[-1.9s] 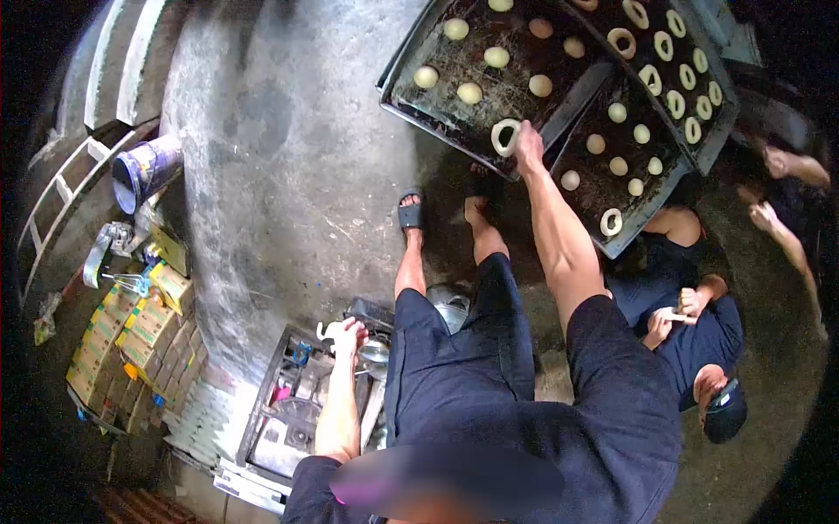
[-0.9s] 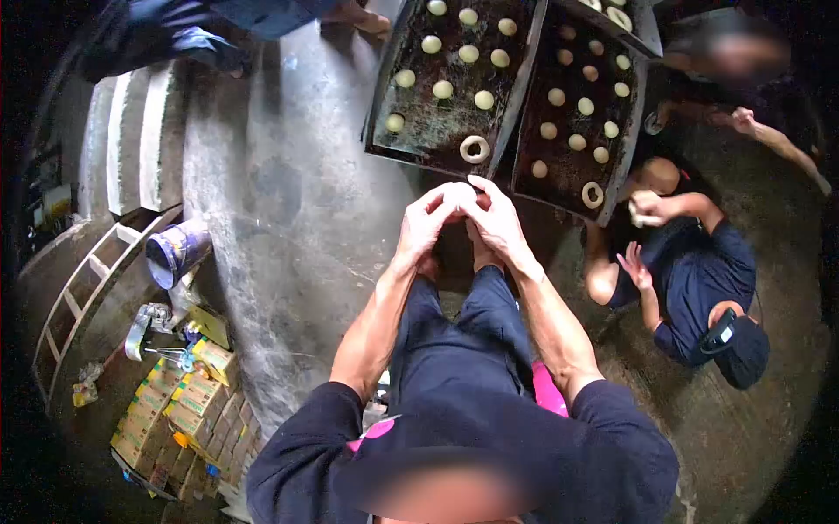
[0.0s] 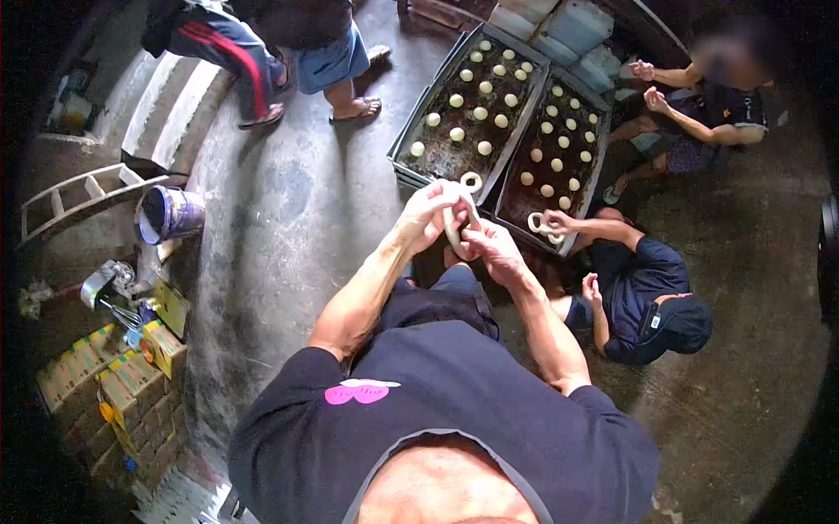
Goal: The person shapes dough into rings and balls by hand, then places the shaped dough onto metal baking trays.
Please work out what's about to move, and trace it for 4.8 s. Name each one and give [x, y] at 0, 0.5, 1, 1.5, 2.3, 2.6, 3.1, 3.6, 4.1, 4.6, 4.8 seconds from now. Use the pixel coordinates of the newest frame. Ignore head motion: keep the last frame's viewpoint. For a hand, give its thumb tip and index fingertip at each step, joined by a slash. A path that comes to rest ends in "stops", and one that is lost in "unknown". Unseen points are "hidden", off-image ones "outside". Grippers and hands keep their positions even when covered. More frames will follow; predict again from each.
pale dough piece: [460, 220] [463, 192] [443, 170] stops
pale dough piece: [417, 149] [417, 149] [417, 149] [415, 149] [473, 216] [466, 222] [467, 207] [425, 151] [418, 156] stops
pale dough piece: [456, 134] [456, 134] [456, 134] [456, 134] [456, 134] [456, 134] [456, 134] [456, 134] [456, 134] [422, 215] [448, 236]
left hand: [465, 204]/[469, 205] [428, 214]/[424, 210] [391, 323]/[389, 323] [390, 269]/[387, 266] [475, 215]/[469, 196] [472, 210]/[475, 190] [457, 181]/[463, 187] [375, 272]/[372, 271] [396, 287]/[394, 288] [414, 198]/[415, 196] [445, 224]/[446, 219]
right hand: [479, 219]/[475, 219] [463, 178]/[467, 180] [453, 156]/[454, 159] [421, 143]/[425, 140] [475, 212]/[479, 199] [480, 221]/[481, 212] [483, 206]/[482, 217] [426, 139]/[425, 147] [458, 129]/[463, 128] [423, 190]/[424, 191] [447, 224]/[448, 218]

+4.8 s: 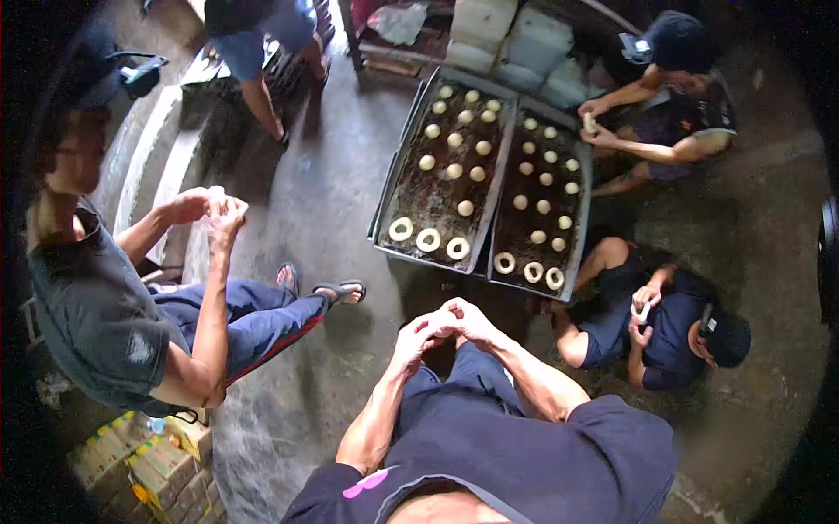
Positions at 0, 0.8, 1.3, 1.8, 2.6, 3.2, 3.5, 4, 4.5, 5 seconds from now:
pale dough piece: [443, 322] [429, 346] [473, 311] [437, 207] stops
pale dough piece: [465, 207] [465, 207] [465, 207] [465, 207] [432, 270] [466, 340] [466, 349] [468, 253] [465, 223] [468, 219]
pale dough piece: [477, 173] [477, 173] [477, 173] [477, 173] [477, 173] [477, 173] [477, 173] [477, 173] [477, 173] [451, 218]
left hand: [436, 322]/[437, 313] [431, 361]/[437, 354] [458, 320]/[458, 299] [377, 424]/[375, 425] [416, 310]/[413, 307] [464, 353]/[465, 323] [449, 362]/[456, 350] [418, 313]/[412, 307] [384, 344]/[384, 344] [420, 296]/[422, 297]
right hand: [438, 320]/[439, 311] [451, 372]/[447, 372] [496, 296]/[495, 304] [447, 189]/[442, 198] [437, 262]/[437, 255] [473, 333]/[478, 311] [476, 333]/[474, 323] [464, 243]/[467, 255] [475, 202]/[482, 201] [450, 218]/[456, 209]

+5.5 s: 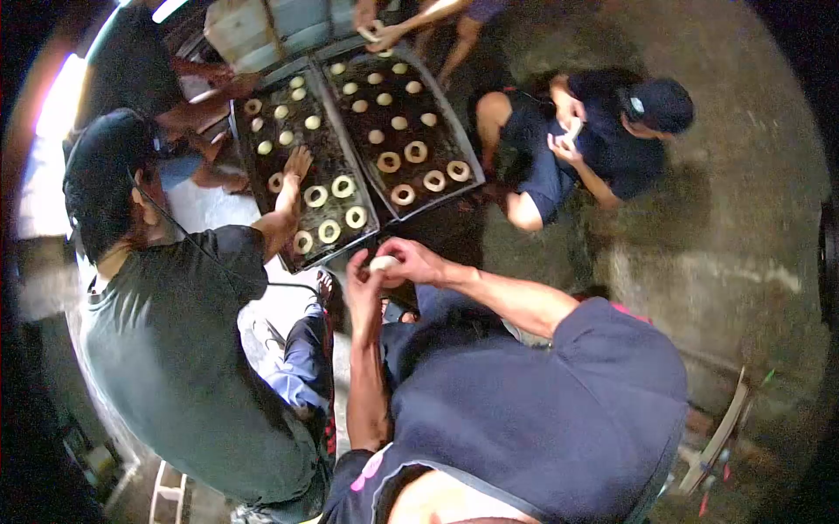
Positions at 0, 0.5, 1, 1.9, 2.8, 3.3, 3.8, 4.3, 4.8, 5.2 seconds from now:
pale dough piece: [384, 265] [397, 271] [361, 205] [330, 157] stops
pale dough piece: [312, 122] [312, 122] [312, 122] [318, 127] [385, 259] [392, 331] [357, 186] [319, 135] stops
pale dough piece: [286, 138] [286, 138] [286, 138] [286, 138] [286, 138] [286, 138] [286, 138] [286, 138] [288, 148] [369, 236]
left hand: [383, 270]/[369, 253] [382, 277]/[385, 272] [354, 225]/[348, 220] [375, 278]/[377, 279] [398, 271]/[388, 252] [381, 322]/[383, 312] [368, 282]/[362, 278] [381, 345]/[381, 347] [363, 298]/[363, 299] [358, 239]/[358, 233]
right hand: [386, 271]/[380, 256] [394, 253]/[391, 260] [362, 192]/[368, 194] [322, 126]/[325, 121] [388, 254]/[379, 243] [398, 298]/[397, 299] [349, 186]/[361, 184] [320, 122]/[323, 128] [292, 149]/[294, 142] [366, 229]/[366, 226]

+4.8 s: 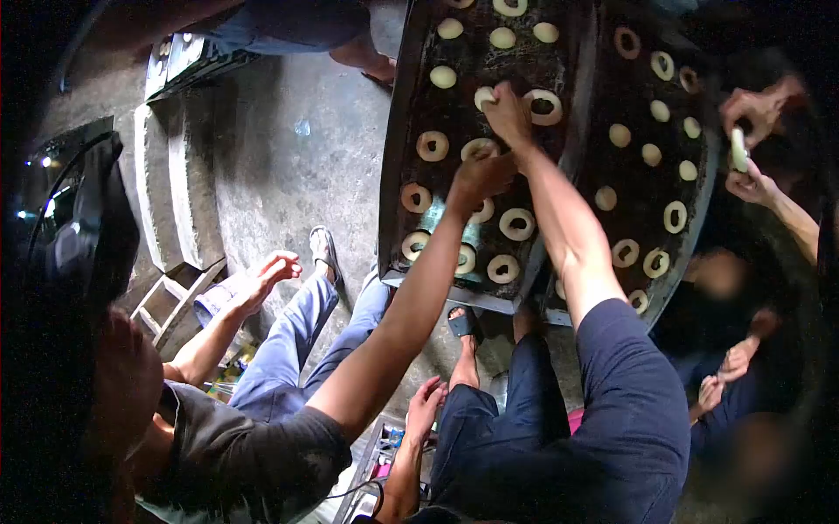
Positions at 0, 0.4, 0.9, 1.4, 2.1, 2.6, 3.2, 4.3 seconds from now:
pale dough piece: [485, 98] [507, 380] [448, 505] [478, 514] [494, 111] [493, 93] stops
pale dough piece: [502, 38] [502, 38] [502, 38] [502, 38] [502, 38] [503, 33] [483, 370] [456, 510]
left hand: [440, 389]/[440, 378] [492, 395]/[497, 370] outside/[434, 516] outside [458, 350]/[454, 339] [462, 374]/[461, 368] [477, 365]/[479, 341] outside
right hand: [490, 105]/[500, 93] [512, 386]/[514, 368] [453, 521]/[456, 519] [488, 523]/[481, 521] [489, 97]/[495, 107] [505, 34]/[514, 29] [482, 370]/[490, 341] outside

